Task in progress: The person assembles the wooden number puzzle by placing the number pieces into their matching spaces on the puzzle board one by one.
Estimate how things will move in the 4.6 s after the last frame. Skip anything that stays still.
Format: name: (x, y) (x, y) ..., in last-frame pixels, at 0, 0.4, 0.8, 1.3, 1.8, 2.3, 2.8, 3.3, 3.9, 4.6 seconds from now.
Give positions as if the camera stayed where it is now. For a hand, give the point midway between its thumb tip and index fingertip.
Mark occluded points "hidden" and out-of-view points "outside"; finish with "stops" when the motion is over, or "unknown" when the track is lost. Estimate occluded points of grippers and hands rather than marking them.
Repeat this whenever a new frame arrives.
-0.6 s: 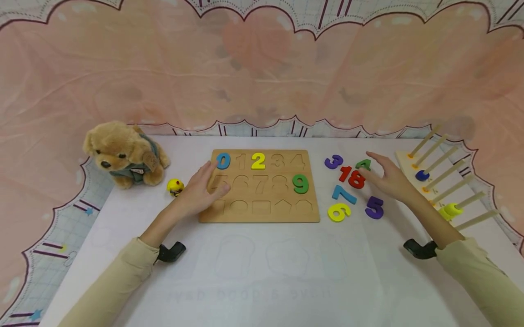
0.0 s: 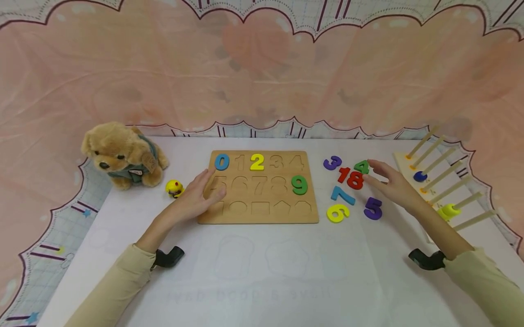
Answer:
left hand: (215, 179) (214, 186) (212, 192) (212, 194) unknown
right hand: (359, 168) (359, 180) (360, 186) (364, 185) (368, 186) (365, 194) (365, 200) (367, 202) (366, 206) (366, 209)

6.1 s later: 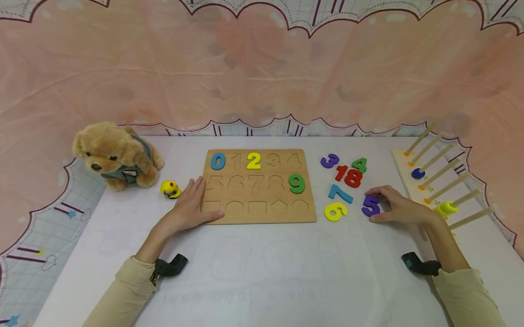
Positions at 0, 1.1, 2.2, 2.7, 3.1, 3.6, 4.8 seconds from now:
purple number 5 piece: (371, 205) (371, 198) (372, 180) (367, 181) (361, 183) (354, 189) (326, 192)
right hand: (362, 206) (363, 197) (362, 178) (356, 180) (351, 184) (343, 187) (315, 192)

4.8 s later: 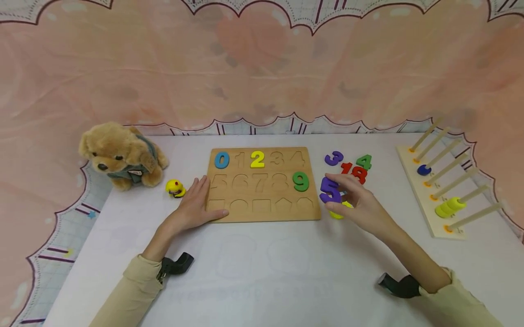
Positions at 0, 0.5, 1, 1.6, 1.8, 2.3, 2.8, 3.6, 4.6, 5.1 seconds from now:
purple number 5 piece: (330, 190) (298, 183) (246, 182) (220, 182) stops
right hand: (319, 190) (286, 183) (236, 183) (209, 184) (208, 183) (208, 183) (208, 183) (208, 183) (271, 203) (308, 197)

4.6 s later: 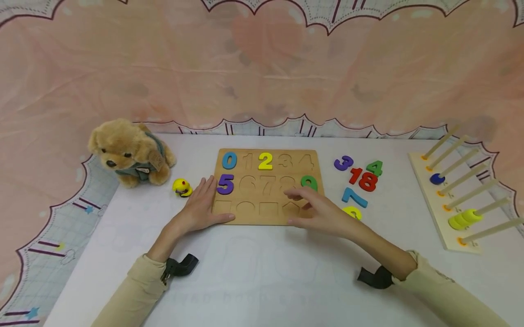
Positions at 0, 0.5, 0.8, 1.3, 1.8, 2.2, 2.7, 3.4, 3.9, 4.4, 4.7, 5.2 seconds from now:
right hand: (280, 207) (318, 202) (331, 199) (348, 187) (351, 180) (348, 175) (345, 167) (333, 159) (335, 163) stops

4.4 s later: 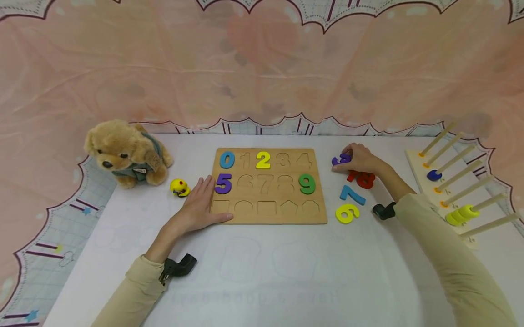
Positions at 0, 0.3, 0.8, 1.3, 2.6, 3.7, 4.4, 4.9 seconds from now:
purple number 3 piece: (342, 158) (343, 159) (343, 159) (344, 158) (339, 150) (326, 147) (300, 151) (288, 156)
right hand: (333, 161) (334, 160) (335, 160) (335, 160) (330, 150) (316, 145) (291, 152) (278, 156)

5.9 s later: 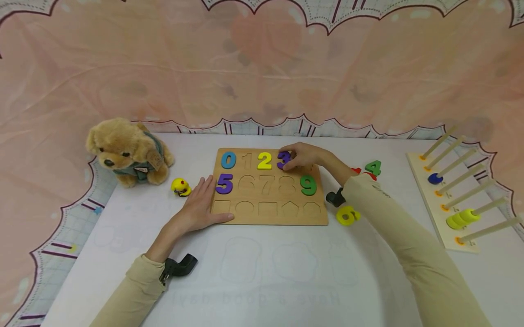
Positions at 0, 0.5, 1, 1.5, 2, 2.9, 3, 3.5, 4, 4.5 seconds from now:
right hand: (274, 160) (274, 160) (274, 160) (274, 161) (274, 161) (276, 157) (282, 154) (334, 166) (355, 175) (355, 174)

